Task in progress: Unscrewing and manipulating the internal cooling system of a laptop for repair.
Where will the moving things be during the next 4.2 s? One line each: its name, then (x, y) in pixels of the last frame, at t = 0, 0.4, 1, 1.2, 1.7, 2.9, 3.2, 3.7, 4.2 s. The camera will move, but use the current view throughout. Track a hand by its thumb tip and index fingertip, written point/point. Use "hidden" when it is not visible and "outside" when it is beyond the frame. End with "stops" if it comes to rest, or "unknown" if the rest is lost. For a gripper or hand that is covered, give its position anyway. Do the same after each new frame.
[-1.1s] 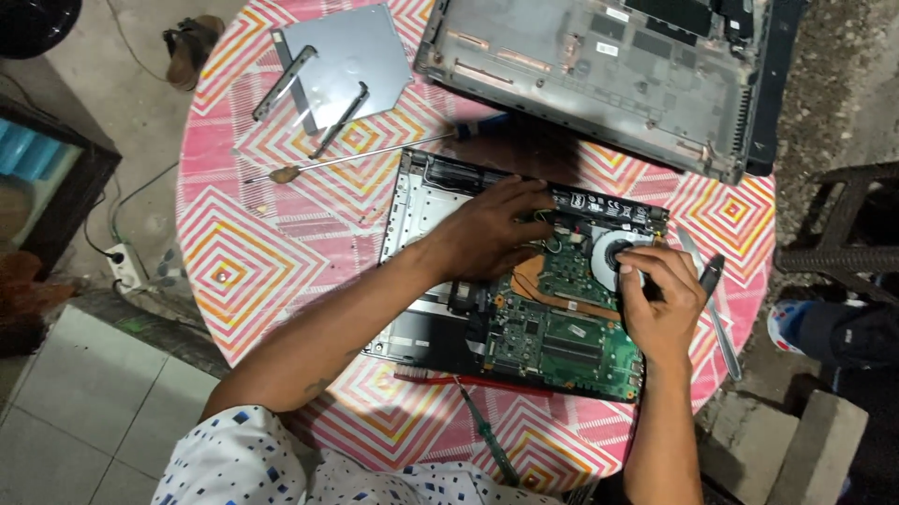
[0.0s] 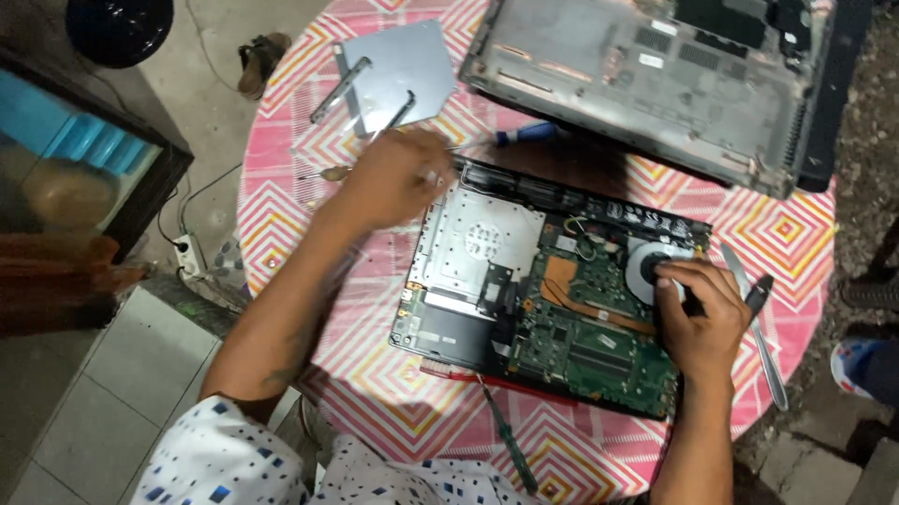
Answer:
black metal drive bracket: (398, 112) (403, 112) (414, 243) (463, 292) (479, 296) (527, 298) (537, 299) stops
black metal drive bracket: (340, 87) (364, 144) (406, 243) (457, 292) hidden hidden hidden hidden hidden
left hand: (451, 183)/(445, 174) (373, 128)/(372, 119) (399, 250)/(406, 232) (457, 301)/(468, 288) (461, 302)/(467, 289) (528, 328)/(540, 283) (467, 290)/(484, 270) (417, 318)/(423, 282) (422, 315)/(433, 281)

